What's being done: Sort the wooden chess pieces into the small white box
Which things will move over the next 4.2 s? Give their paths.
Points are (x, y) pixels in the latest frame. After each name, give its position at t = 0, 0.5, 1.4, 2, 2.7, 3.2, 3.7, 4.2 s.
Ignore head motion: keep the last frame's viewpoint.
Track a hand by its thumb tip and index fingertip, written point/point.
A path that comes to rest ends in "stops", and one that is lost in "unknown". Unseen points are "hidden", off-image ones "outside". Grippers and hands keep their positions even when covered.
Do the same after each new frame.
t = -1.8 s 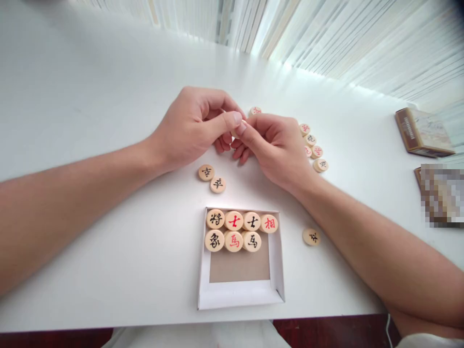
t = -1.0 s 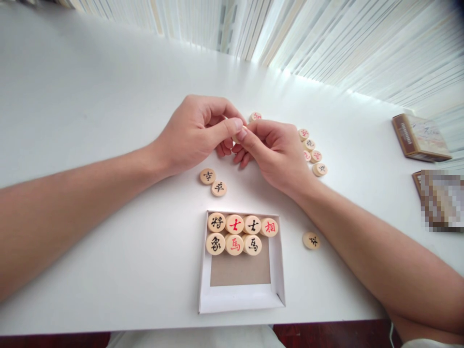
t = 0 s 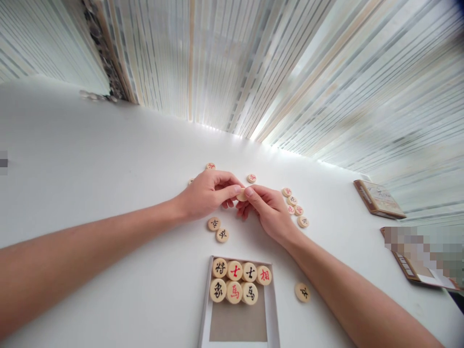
round wooden chess piece with red 車: (242, 194) (240, 198) (239, 194) (237, 202) (236, 199) (242, 194) stops
left hand: (244, 190)/(247, 197) (242, 191)/(245, 196) (241, 195)/(243, 188) (248, 206)/(242, 192) (240, 200)/(247, 190) (242, 196)/(243, 190) (242, 197)/(243, 189) (241, 195)/(244, 186)
right hand: (243, 189)/(237, 202) (237, 201)/(236, 193) (232, 206)/(237, 193) (234, 210)/(232, 200) (235, 207)/(231, 192) (235, 201)/(239, 196) (239, 196)/(236, 195) (238, 204)/(240, 188)

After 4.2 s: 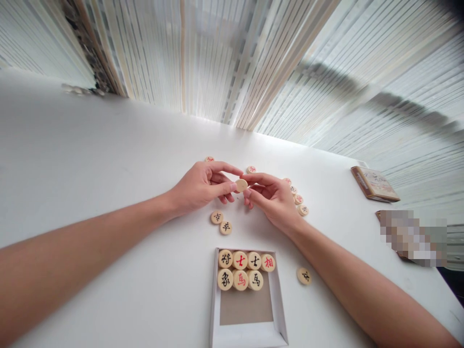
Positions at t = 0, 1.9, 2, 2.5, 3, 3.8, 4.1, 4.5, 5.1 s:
round wooden chess piece with red 車: (241, 186) hidden (284, 291) (270, 286) (269, 280) stops
round wooden chess piece with red 車: hidden (275, 195) (275, 195) (275, 195) (275, 195) (275, 195) (273, 190) (265, 199) (244, 193)
left hand: (241, 187)/(244, 178) (242, 202)/(246, 199) (243, 202)/(246, 198) (243, 202)/(247, 200) (242, 203)/(247, 201) (241, 199)/(243, 200) (241, 198)/(244, 201) (242, 199)/(246, 200) (246, 196)/(247, 194)

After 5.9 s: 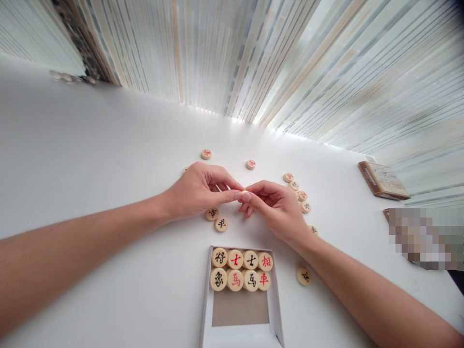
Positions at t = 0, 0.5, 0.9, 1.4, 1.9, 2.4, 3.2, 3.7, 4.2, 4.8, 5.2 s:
left hand: (246, 196)/(245, 196) (244, 193)/(248, 190) (244, 199)/(247, 190) (243, 207)/(257, 200) (244, 198)/(253, 191) (243, 207)/(258, 199) (241, 200)/(248, 193) (241, 199)/(244, 194) (250, 196)/(248, 189) (247, 198)/(248, 188) (244, 197)/(248, 190)
right hand: (238, 196)/(241, 200) (245, 191)/(241, 192) (242, 198)/(241, 184) (237, 208)/(245, 202) (241, 202)/(243, 194) (236, 213)/(244, 206) (240, 200)/(238, 195) (239, 204)/(242, 190) (244, 195)/(242, 184) (242, 197)/(244, 188) (240, 201)/(242, 192)

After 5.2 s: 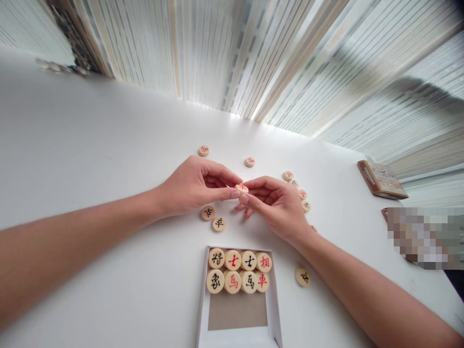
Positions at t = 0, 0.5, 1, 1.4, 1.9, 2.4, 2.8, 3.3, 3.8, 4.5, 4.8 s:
round wooden chess piece with red 車: (241, 189) (243, 185) (243, 189) (243, 198) (244, 193) (245, 198) (242, 193) (241, 197) (271, 212) (272, 286) (268, 285)
left hand: (243, 195)/(247, 189) (246, 192)/(246, 191) (240, 199)/(248, 186) (241, 205)/(252, 200) (240, 201)/(248, 191) (241, 203)/(250, 196) (239, 192)/(243, 193) (232, 195)/(244, 194) (232, 195)/(245, 197) (232, 196)/(244, 201) (233, 196)/(242, 202)
right hand: (238, 199)/(241, 190) (242, 192)/(238, 196) (237, 196)/(237, 203) (238, 193)/(243, 211) (240, 197)/(243, 208) (239, 198)/(242, 211) (243, 196)/(234, 194) (238, 208)/(237, 192) (265, 225)/(266, 212) (272, 293)/(271, 283) (269, 294)/(268, 280)

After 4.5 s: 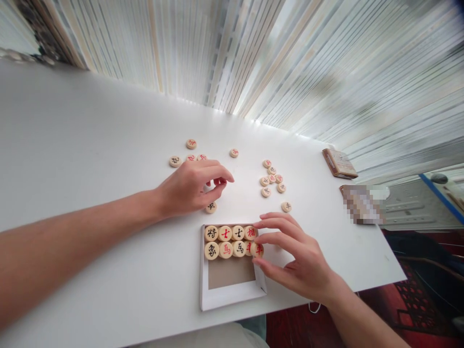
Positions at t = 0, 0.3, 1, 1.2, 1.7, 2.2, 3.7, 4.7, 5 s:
left hand: (221, 182)/(231, 185) (221, 182)/(229, 187) (222, 183)/(230, 187) (222, 183)/(230, 187) (214, 169)/(222, 172) (209, 156)/(212, 158) (178, 119)/(179, 116) (203, 155)/(202, 154) (205, 167)/(205, 169)
right hand: (257, 255)/(256, 246) (255, 257)/(254, 245) (258, 253)/(255, 248) (260, 253)/(256, 245) (253, 161)/(251, 157) (246, 160)/(245, 161) (256, 149)/(252, 155) (278, 166)/(281, 170) (277, 177)/(276, 175)

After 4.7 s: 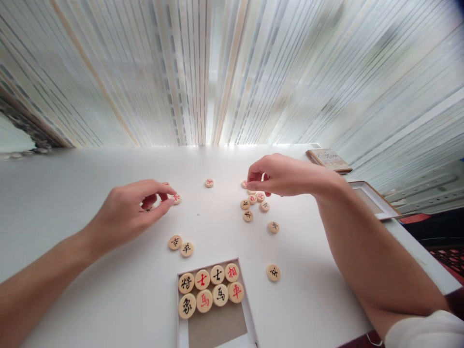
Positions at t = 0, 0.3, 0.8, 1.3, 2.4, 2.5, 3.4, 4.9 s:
round wooden chess piece with black 車: (248, 216) (248, 216) (248, 216) (234, 194) (192, 212) (192, 211) (197, 212) (192, 216)
left hand: (171, 200)/(172, 198) (176, 211)/(178, 211) (177, 212)/(178, 215) (178, 213)/(179, 215) (193, 214)/(196, 213) (194, 214)/(196, 213) (196, 222)/(200, 203) (196, 224)/(199, 207)
right hand: (250, 190)/(256, 192) (254, 200)/(252, 198) (252, 217)/(254, 211) (239, 205)/(237, 204) (183, 220)/(190, 213) (183, 220)/(189, 212) (185, 229)/(192, 215) (180, 223)/(190, 226)

